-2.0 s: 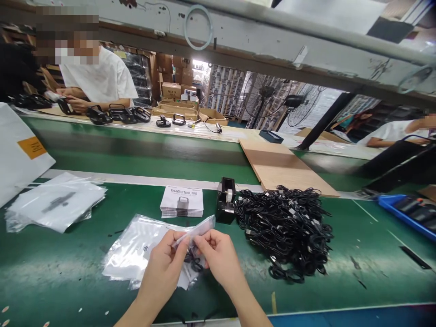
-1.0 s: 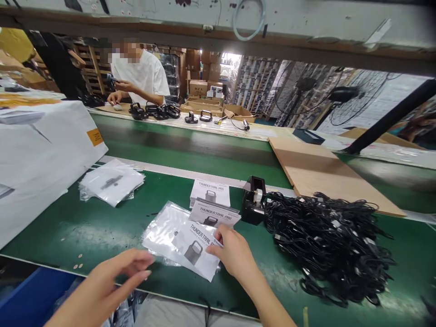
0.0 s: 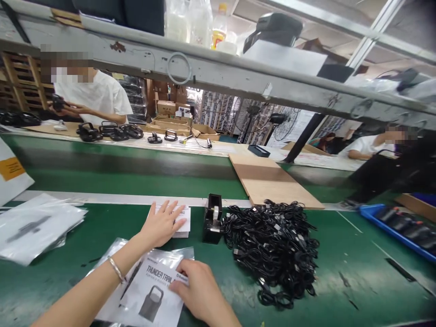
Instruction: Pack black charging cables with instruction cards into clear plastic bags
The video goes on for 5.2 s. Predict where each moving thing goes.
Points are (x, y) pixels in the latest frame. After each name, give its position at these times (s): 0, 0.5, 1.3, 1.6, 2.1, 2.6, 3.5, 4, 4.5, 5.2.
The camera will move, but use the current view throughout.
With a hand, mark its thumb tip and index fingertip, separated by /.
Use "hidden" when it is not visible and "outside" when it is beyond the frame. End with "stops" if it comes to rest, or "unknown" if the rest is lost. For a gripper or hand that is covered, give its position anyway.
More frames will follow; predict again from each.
white instruction card: (158, 292) (183, 294) (210, 296) (204, 295) (201, 297) (203, 296) (201, 298) (191, 324) (184, 318) (159, 260)
clear plastic bag: (129, 282) (129, 282) (133, 285) (131, 284) (131, 284) (131, 284) (133, 283) (132, 285) (130, 284) (140, 273)
left hand: (186, 221)/(187, 207) (180, 219)/(181, 203) (168, 282)/(163, 291) (163, 279)/(164, 289) (163, 280)/(164, 289) (160, 282)/(158, 292) (162, 288)/(160, 297) (170, 304)/(166, 293) (163, 292)/(164, 298) (175, 286)/(171, 292)
right hand: (173, 288)/(175, 282) (197, 279)/(201, 290) (222, 293)/(223, 303) (215, 293)/(217, 303) (211, 295)/(213, 305) (213, 295)/(215, 304) (210, 297)/(212, 305) (202, 308)/(206, 321) (200, 309)/(202, 314) (173, 291)/(168, 301)

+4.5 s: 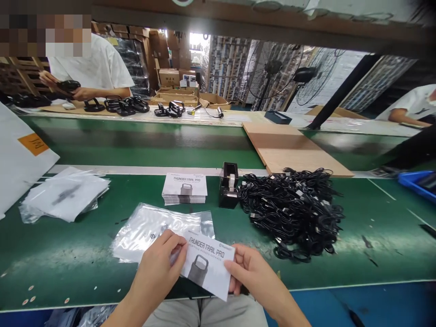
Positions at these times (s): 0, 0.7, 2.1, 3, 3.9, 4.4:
white instruction card: (206, 264) (179, 220) (176, 233) (185, 268) (185, 242) (195, 228)
clear plastic bag: (155, 238) (163, 230) (160, 237) (181, 267) (182, 241) (193, 232)
coiled black charging cable: hidden hidden (197, 239) (167, 281) (176, 248) (187, 242)
left hand: (185, 245)/(186, 249) (195, 241)/(192, 245) (190, 237)/(189, 244) (171, 249)/(183, 213) (169, 213)/(179, 206) (185, 213)/(185, 213)
right hand: (221, 259)/(221, 262) (194, 245)/(190, 252) (206, 246)/(202, 238) (186, 257)/(195, 247) (213, 216)/(200, 219) (232, 185)/(234, 194)

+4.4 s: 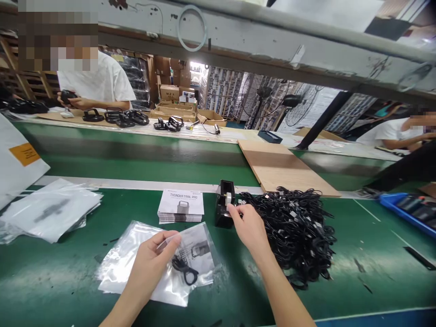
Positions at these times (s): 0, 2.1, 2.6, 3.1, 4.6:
white instruction card: (182, 203) (182, 203) (182, 203) (182, 203) (226, 265)
clear plastic bag: (136, 259) (136, 259) (136, 259) (153, 264) (151, 262)
right hand: (230, 205)/(232, 215) (208, 286)/(212, 296) (208, 290)/(210, 301) (194, 250)/(193, 256) (244, 266)/(245, 278)

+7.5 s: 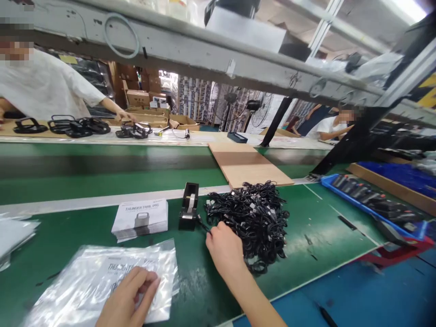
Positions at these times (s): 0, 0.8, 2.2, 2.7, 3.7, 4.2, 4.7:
white instruction card: (133, 276) (134, 279) (137, 280) (149, 271) (143, 268) hidden hidden
clear plastic bag: (116, 283) (114, 286) (135, 284) (149, 277) (141, 276) hidden hidden
coiled black charging cable: (206, 228) (162, 280) (137, 300) (151, 295) (141, 295) hidden hidden
left hand: (161, 282)/(157, 290) (156, 284)/(156, 292) (124, 263)/(133, 260) (147, 256)/(145, 272) (141, 262)/(141, 274) unknown
right hand: (215, 232)/(213, 239) (171, 279)/(168, 286) (162, 250)/(150, 255) (191, 211)/(191, 214) (146, 261)/(151, 279) (137, 259)/(139, 251) (135, 225)/(132, 232)

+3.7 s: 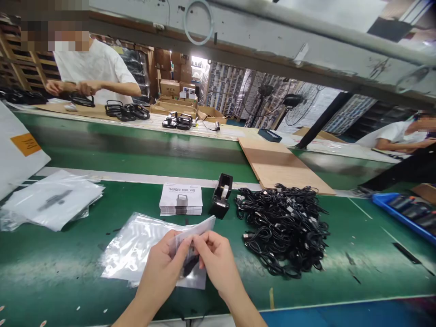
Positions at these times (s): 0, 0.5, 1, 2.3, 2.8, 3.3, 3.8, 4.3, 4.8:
white instruction card: (181, 196) (181, 196) (179, 194) (238, 257) (233, 252) (237, 257) (235, 261) (234, 276) (226, 280)
clear plastic bag: (140, 250) (140, 250) (140, 250) (163, 248) (163, 248) (161, 248) (163, 248) (162, 249) (155, 251)
right hand: (195, 236)/(198, 253) (185, 233)/(185, 226) (182, 204)/(178, 209) (250, 253)/(242, 247) (246, 256)/(238, 247) (249, 258)/(242, 251) (249, 263)/(241, 257) (245, 270)/(237, 272) (234, 278)/(232, 291)

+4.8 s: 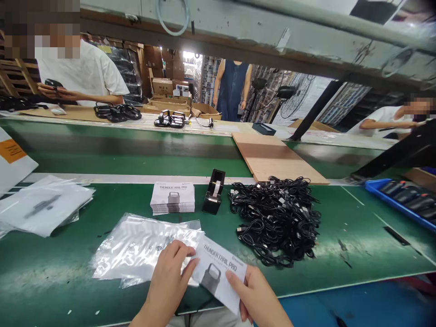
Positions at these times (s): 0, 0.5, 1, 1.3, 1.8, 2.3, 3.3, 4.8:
white instruction card: (218, 272) (206, 266) (150, 255) (150, 255) (152, 257) (158, 255) (175, 254) (187, 232)
clear plastic bag: (145, 250) (144, 249) (147, 255) (148, 257) (151, 255) (153, 252) (177, 251) (186, 237)
coiled black charging cable: hidden hidden hidden (246, 233) (204, 244) (180, 246) (164, 261) (180, 246)
left hand: (195, 256)/(195, 257) (194, 254)/(193, 259) (184, 248)/(181, 254) (185, 253)/(176, 251) (174, 247)/(173, 255) (168, 240)/(167, 248) (166, 233)/(168, 244) (180, 225)/(180, 231)
right hand: (225, 270)/(224, 283) (221, 269)/(223, 272) (201, 245)/(197, 249) (259, 227)/(252, 228) (207, 244)/(206, 244) (176, 256)/(174, 241) (192, 249)/(204, 246) (214, 201)/(215, 199)

